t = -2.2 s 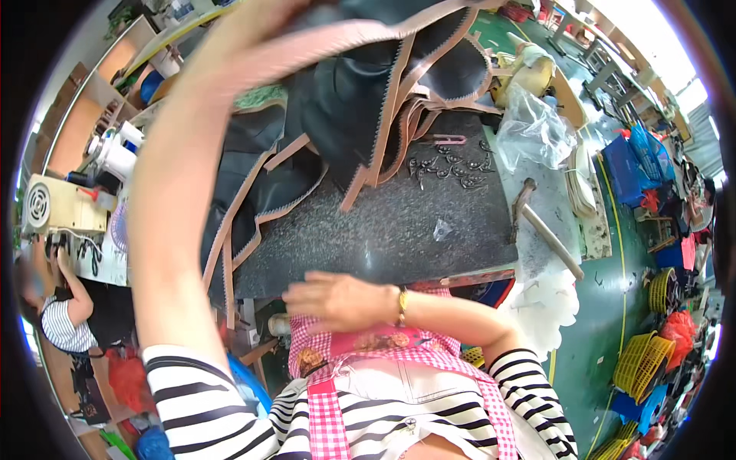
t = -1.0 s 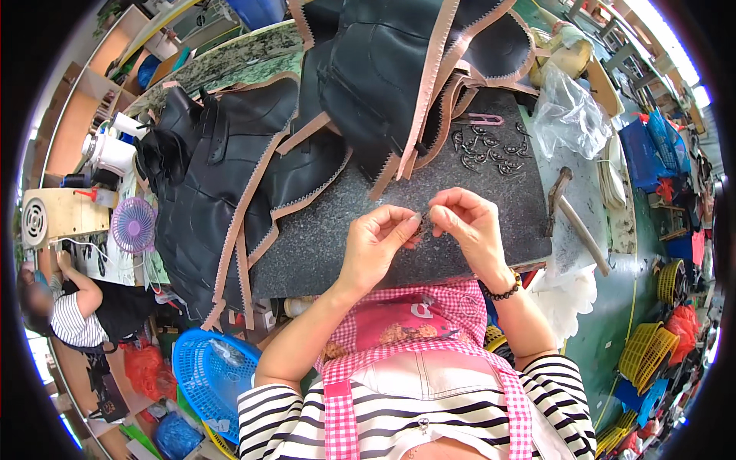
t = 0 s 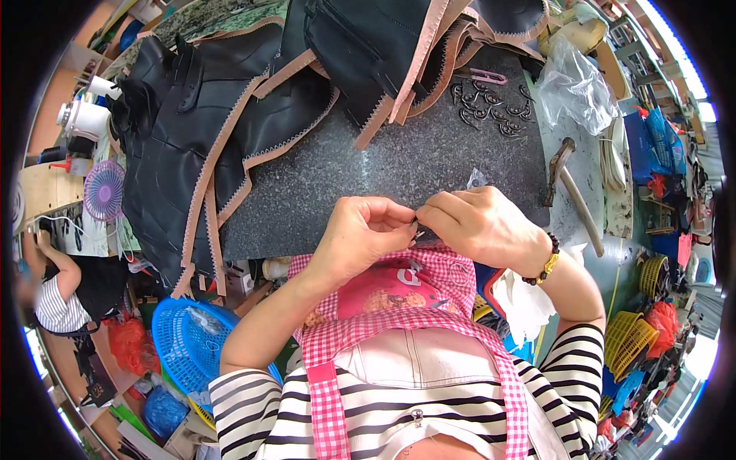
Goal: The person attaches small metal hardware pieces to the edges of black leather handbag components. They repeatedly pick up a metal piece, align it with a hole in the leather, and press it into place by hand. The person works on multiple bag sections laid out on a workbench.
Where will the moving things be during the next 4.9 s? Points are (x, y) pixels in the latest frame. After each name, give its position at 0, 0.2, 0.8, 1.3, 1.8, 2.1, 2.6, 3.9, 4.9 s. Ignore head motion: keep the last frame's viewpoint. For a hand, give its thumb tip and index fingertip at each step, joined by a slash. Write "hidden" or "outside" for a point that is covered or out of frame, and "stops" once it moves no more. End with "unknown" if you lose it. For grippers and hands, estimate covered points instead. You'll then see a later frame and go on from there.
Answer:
black leather piece with tan trim: (182, 140) (182, 140) (182, 140) (182, 140) (182, 140) (182, 140) (182, 140) (170, 157) (311, 262)
small dark metal buckle: (419, 227) (422, 223) (416, 234) (419, 218) (419, 202) (412, 191) (414, 203) (430, 176) (326, 286)
left hand: (412, 227)/(414, 218) (413, 223)/(415, 217) (413, 236)/(415, 228) (408, 224)/(413, 218) (410, 204)/(413, 193) (398, 197)/(400, 181) (405, 210)/(407, 201) (188, 133)/(167, 116) (315, 304)/(302, 281)
right hand: (440, 233)/(441, 220) (437, 222)/(435, 210) (441, 239)/(437, 226) (426, 217)/(433, 200) (423, 191)/(425, 180) (423, 202)/(419, 191) (424, 213)/(422, 199) (434, 178)/(426, 165) (322, 291)/(326, 270)

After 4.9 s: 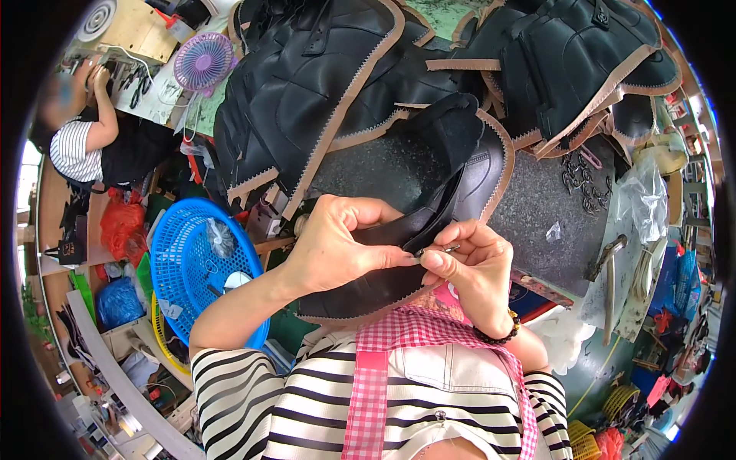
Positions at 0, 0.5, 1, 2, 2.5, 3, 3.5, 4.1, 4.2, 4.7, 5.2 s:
black leather piece with tan trim: (425, 224) (423, 238) (432, 243) (429, 254) (442, 252) (464, 244) (454, 184) (451, 188) (451, 188) (454, 190) (452, 194)
small dark metal buckle: (430, 252) (434, 255) (435, 264) (426, 279) (429, 281) hidden hidden hidden hidden hidden hidden
left hand: (411, 264)/(407, 237) (412, 268)/(410, 251) (420, 285)/(413, 266) (413, 293)/(413, 279) (416, 293)/(423, 278) (425, 266)/(449, 246) (438, 224)/(462, 205) (436, 227)/(459, 208) (436, 228)/(458, 208) (440, 226)/(461, 207) (443, 229)/(464, 209)
right hand: (427, 254)/(434, 238) (434, 265)/(444, 240) (443, 268)/(446, 254) (436, 282)/(439, 272) (443, 282)/(443, 273) (487, 270)/(499, 245) (483, 215)/(492, 232) (480, 214)/(490, 232) stops

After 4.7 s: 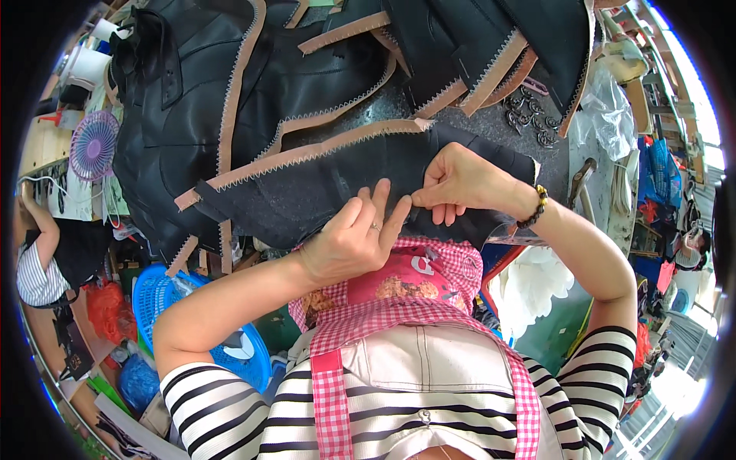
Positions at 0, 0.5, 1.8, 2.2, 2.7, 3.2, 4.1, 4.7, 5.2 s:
black leather piece with tan trim: (385, 170) (384, 176) (375, 178) (373, 175) (367, 176) (645, 29) outside stops
small dark metal buckle: hidden hidden hidden hidden hidden hidden (507, 157) (472, 231) (478, 252)
left hand: (380, 222)/(396, 194) (384, 224)/(400, 196) (379, 230)/(382, 206) (383, 224)/(380, 209) (383, 222)/(378, 213) unknown
right hand: (413, 199)/(434, 209) (415, 196)/(437, 210) (405, 201)/(422, 198) (398, 199)/(420, 195) (399, 205)/(422, 197) (591, 148)/(585, 142) (513, 160)/(513, 157) (494, 232)/(496, 213) (504, 245)/(501, 229)

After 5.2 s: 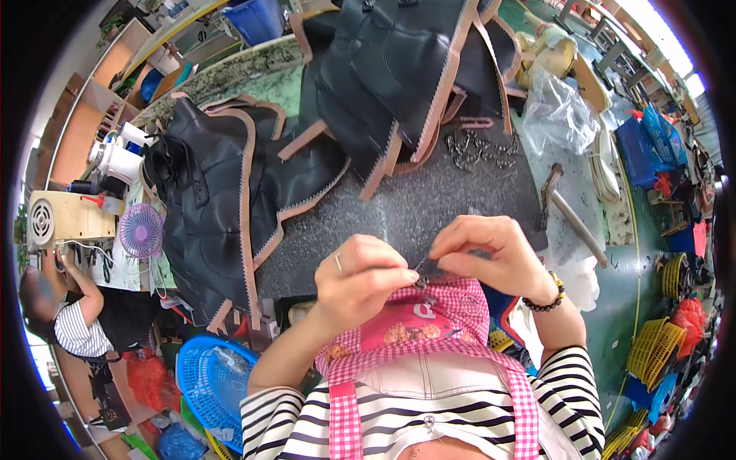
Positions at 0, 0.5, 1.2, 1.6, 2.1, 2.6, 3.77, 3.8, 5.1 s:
black leather piece with tan trim: (207, 213) (207, 213) (207, 213) (207, 213) (207, 213) (207, 213) (314, 274) (319, 278) (368, 287)
small dark metal buckle: (422, 277) (427, 321) (426, 336) (431, 343) (431, 344) (424, 313) (336, 301) (341, 303) (378, 297)
left hand: (408, 277)/(409, 276) (412, 325)/(416, 326) (411, 340)/(412, 339) (414, 342)/(420, 343) (424, 343)/(421, 336) (422, 314)/(411, 313) (316, 295)/(285, 282) (325, 304)/(293, 293) (365, 320)/(351, 310)
right hand: (443, 266)/(436, 254) (450, 320)/(439, 301) (446, 334)/(441, 323) (441, 333)/(439, 326) (454, 352)/(429, 336) (432, 310)/(433, 306) (358, 306)/(345, 301) (358, 303)/(344, 296) (383, 302)/(383, 286)

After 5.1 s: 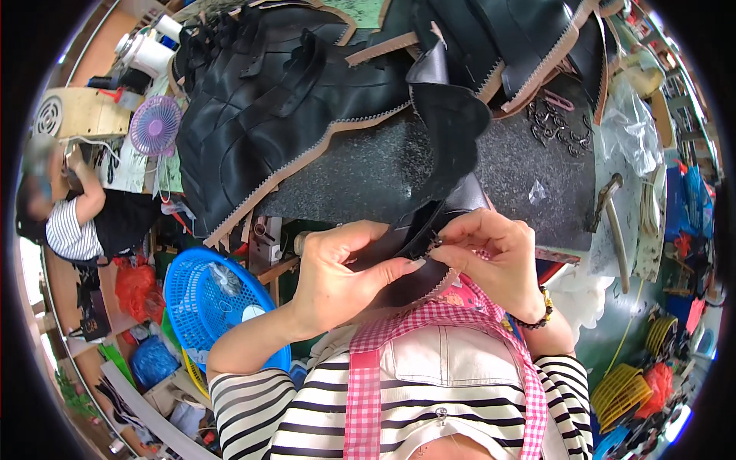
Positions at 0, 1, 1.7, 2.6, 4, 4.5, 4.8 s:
black leather piece with tan trim: (420, 230) (423, 241) (431, 242) (467, 247) (409, 191) (405, 195) (409, 186)
small dark metal buckle: (432, 245) (426, 264) (424, 262) hidden hidden hidden hidden
left hand: (409, 269)/(395, 252) (413, 285)/(397, 276) (417, 277)/(427, 243) (428, 266)/(443, 239) (403, 235)/(413, 216) (399, 250)/(413, 227) (403, 238)/(413, 217)
right hand: (437, 253)/(441, 234) (440, 271)/(442, 258) (437, 263)/(442, 242) (492, 269)/(507, 233) (434, 216)/(454, 214) (434, 221)/(454, 222) (437, 210)/(453, 209)

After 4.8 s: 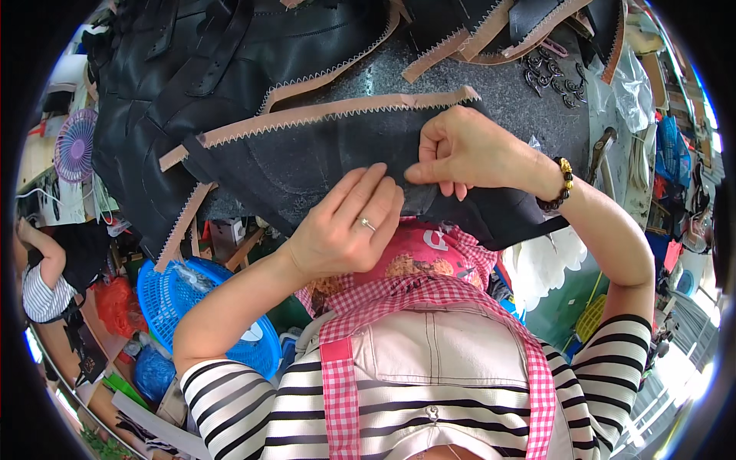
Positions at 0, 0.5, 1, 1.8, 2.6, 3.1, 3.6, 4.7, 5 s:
black leather piece with tan trim: (379, 152) (373, 151) (378, 150) (423, 262) (441, 261) (446, 259) (388, 147) (376, 148) (377, 148)
small dark metal buckle: hidden hidden hidden (455, 255) (461, 273) hidden hidden hidden hidden
left hand: (380, 216)/(389, 190) (383, 212)/(391, 186) (387, 209)/(395, 185) (435, 263)/(435, 244) (448, 264)/(450, 254) (452, 280)/(452, 261) (381, 213)/(392, 181) (380, 217)/(400, 182) (379, 217)/(400, 183)
right hand: (417, 177)/(436, 174) (422, 176)/(424, 148) (423, 180)/(421, 148) (472, 266)/(472, 238) (479, 276)/(475, 257) (473, 271)/(474, 256) (479, 205)/(481, 186) (423, 179)/(444, 181) (426, 178)/(443, 177)

